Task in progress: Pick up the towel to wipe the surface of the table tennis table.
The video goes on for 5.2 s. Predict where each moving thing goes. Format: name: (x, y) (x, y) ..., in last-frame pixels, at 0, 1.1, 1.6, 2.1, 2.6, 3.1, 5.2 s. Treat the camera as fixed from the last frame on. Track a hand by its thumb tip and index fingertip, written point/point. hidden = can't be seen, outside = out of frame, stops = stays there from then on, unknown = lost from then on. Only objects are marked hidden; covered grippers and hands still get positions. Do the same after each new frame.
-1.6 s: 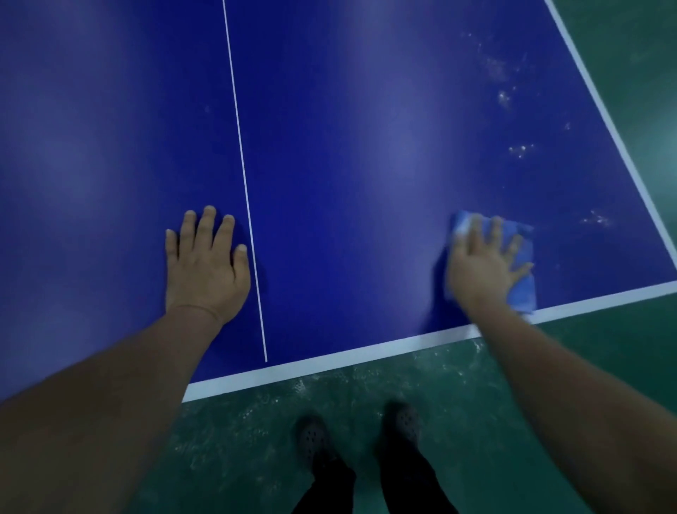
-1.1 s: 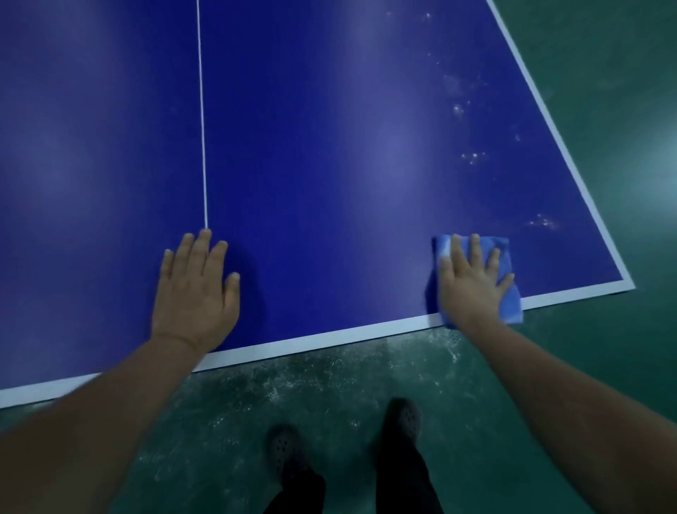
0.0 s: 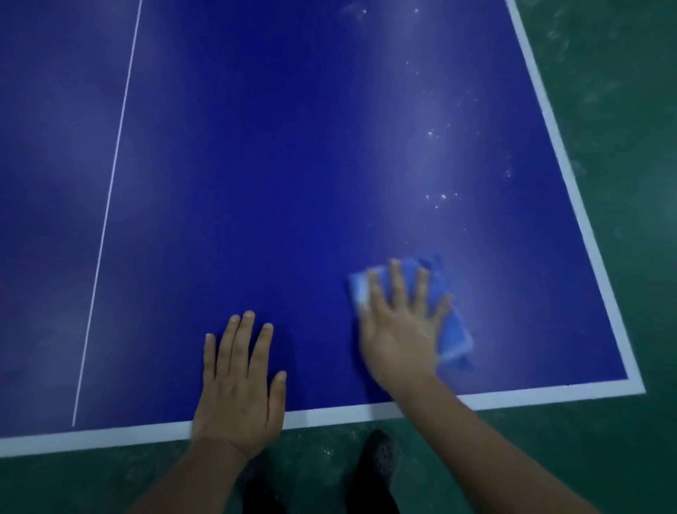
folded blue towel: (410, 316) (444, 293) (474, 302) (534, 345) (562, 312) (576, 297) hidden
left hand: (278, 369)/(263, 327) (279, 370)/(263, 334) (279, 370)/(265, 330) (281, 370)/(276, 330) (454, 362)/(416, 326) (473, 346)/(439, 318) (466, 334)/(421, 351)
right hand: (371, 304)/(377, 270) (404, 287)/(404, 257) (436, 287)/(444, 258) (495, 316)/(506, 287) (542, 341)/(509, 320) (553, 325)/(524, 295) unknown

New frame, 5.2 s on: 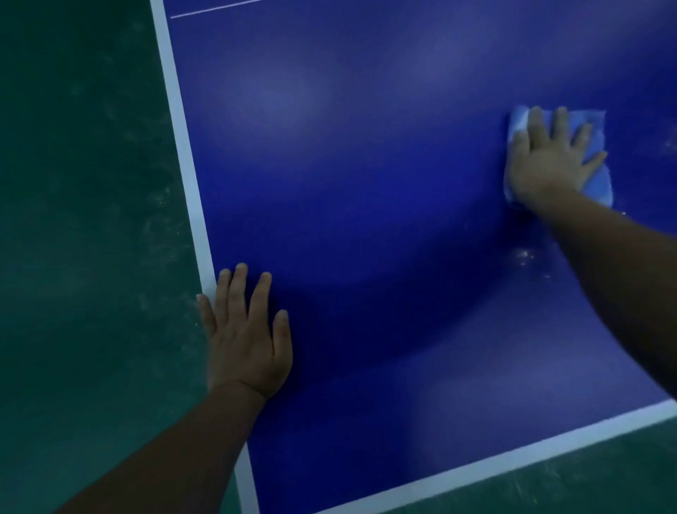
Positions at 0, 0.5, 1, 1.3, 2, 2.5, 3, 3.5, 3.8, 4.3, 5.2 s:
folded blue towel: hidden (608, 205) (608, 284) (404, 434) (518, 386) (364, 425) (324, 486) (377, 450) (442, 401) (496, 404) outside
left hand: (279, 310)/(261, 274) (280, 309)/(260, 275) (280, 310)/(259, 274) (286, 309)/(261, 271) (280, 362)/(270, 313) (277, 362)/(271, 312) (275, 362)/(271, 313) (277, 361)/(270, 312) (281, 363)/(272, 312) (304, 369)/(278, 317) (532, 353)/(488, 310)

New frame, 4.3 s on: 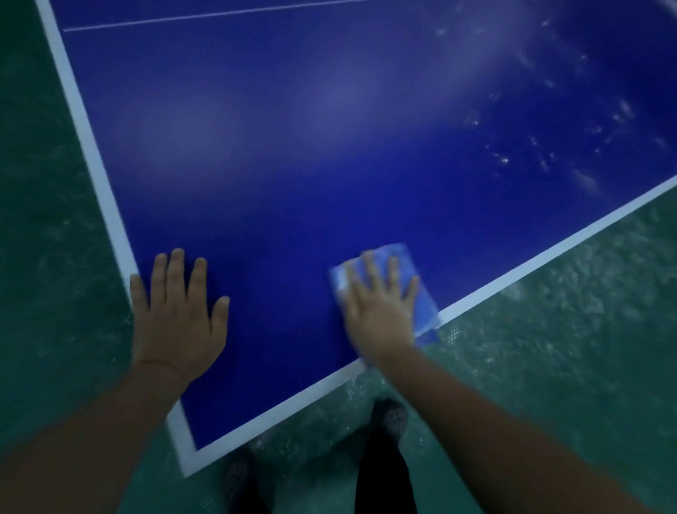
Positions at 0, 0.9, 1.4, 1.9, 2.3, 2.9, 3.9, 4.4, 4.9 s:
folded blue towel: (383, 302) (517, 240) (561, 185) (565, 215) (490, 241) (432, 185) (516, 141) (529, 215) (519, 219)
left hand: (220, 296)/(192, 263) (401, 259)/(369, 239) (401, 260)/(371, 242) (402, 261)/(370, 243) (402, 262)/(370, 243) (409, 244)/(368, 249) (441, 210)/(412, 202) stops
right hand: (350, 289)/(352, 259) (487, 232)/(482, 213) (541, 166)/(545, 155) (541, 203)/(537, 187) (467, 255)/(449, 237) (417, 206)/(395, 195) (501, 159)/(479, 150) (516, 235)/(492, 221) (504, 234)/(483, 218)

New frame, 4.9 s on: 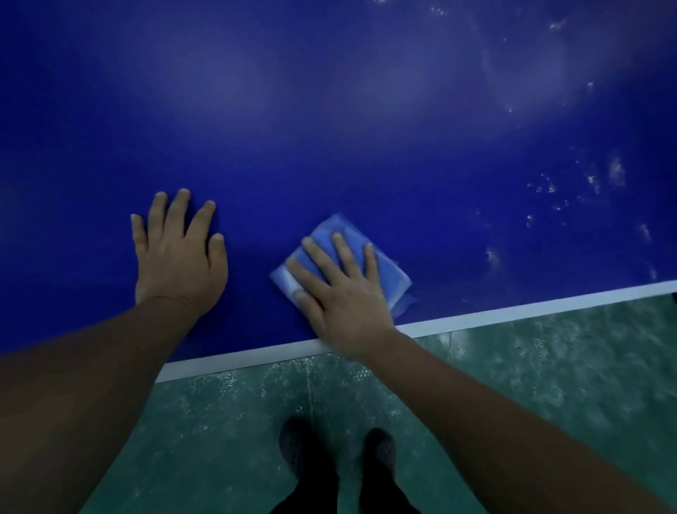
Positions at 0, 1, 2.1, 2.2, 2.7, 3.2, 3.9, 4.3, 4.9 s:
folded blue towel: (341, 278) (396, 234) (414, 46) (395, 54) (379, 1) (333, 5) outside outside outside
left hand: (214, 235)/(203, 205) (216, 235)/(208, 206) (288, 81)/(271, 64) (285, 62)/(265, 48) (284, 62)/(268, 55) (284, 69)/(268, 58) (282, 73)/(268, 63) (285, 78)/(270, 62) (286, 77)/(269, 66)
right hand: (301, 292)/(294, 260) (362, 245)/(348, 219) (378, 31)/(377, 13) (361, 48)/(356, 29) outside outside outside outside outside

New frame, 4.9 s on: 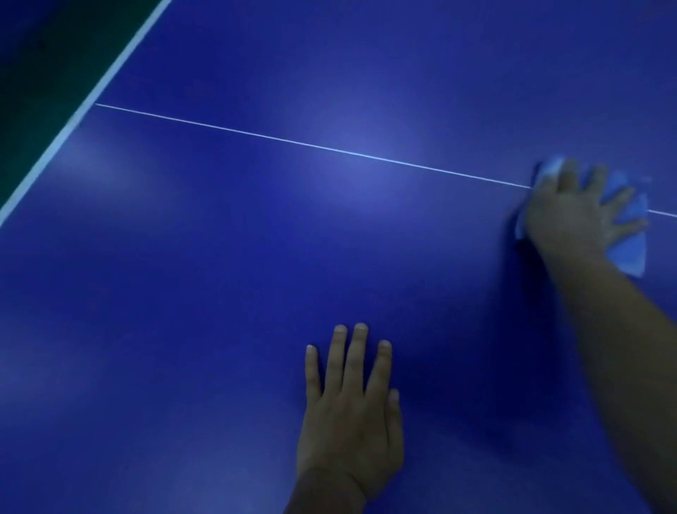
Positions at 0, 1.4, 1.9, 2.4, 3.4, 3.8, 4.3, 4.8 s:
folded blue towel: (584, 216) outside outside outside outside outside outside outside
left hand: (387, 394)/(375, 349) (394, 392)/(374, 344) (398, 397)/(375, 341) (403, 402)/(375, 340) outside outside outside outside
right hand: (552, 179)/(566, 168) outside outside/(673, 265) (669, 460)/(653, 396) outside outside outside outside

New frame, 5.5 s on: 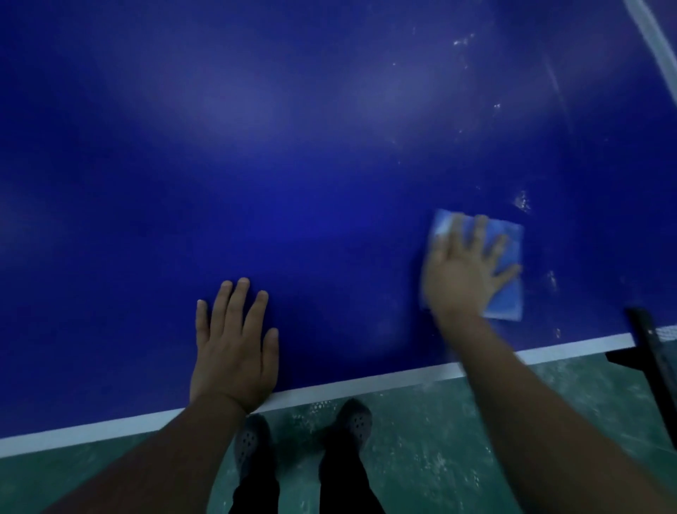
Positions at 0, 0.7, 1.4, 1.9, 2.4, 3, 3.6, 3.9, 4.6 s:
folded blue towel: (474, 265) (402, 336) (482, 248) (416, 196) (381, 229) (376, 101) (367, 46) (341, 28) outside
left hand: (272, 327)/(259, 295) (270, 326)/(257, 295) (270, 327)/(255, 293) (273, 328)/(258, 293) (267, 290)/(254, 273) (282, 107)/(270, 90) (294, 108)/(286, 99) stops
right hand: (445, 238)/(462, 216) (362, 352)/(354, 316) (443, 235)/(444, 207) (377, 193)/(369, 168) (349, 250)/(333, 230) (351, 116)/(334, 107) (344, 61)/(326, 53) (308, 31)/(297, 22) outside

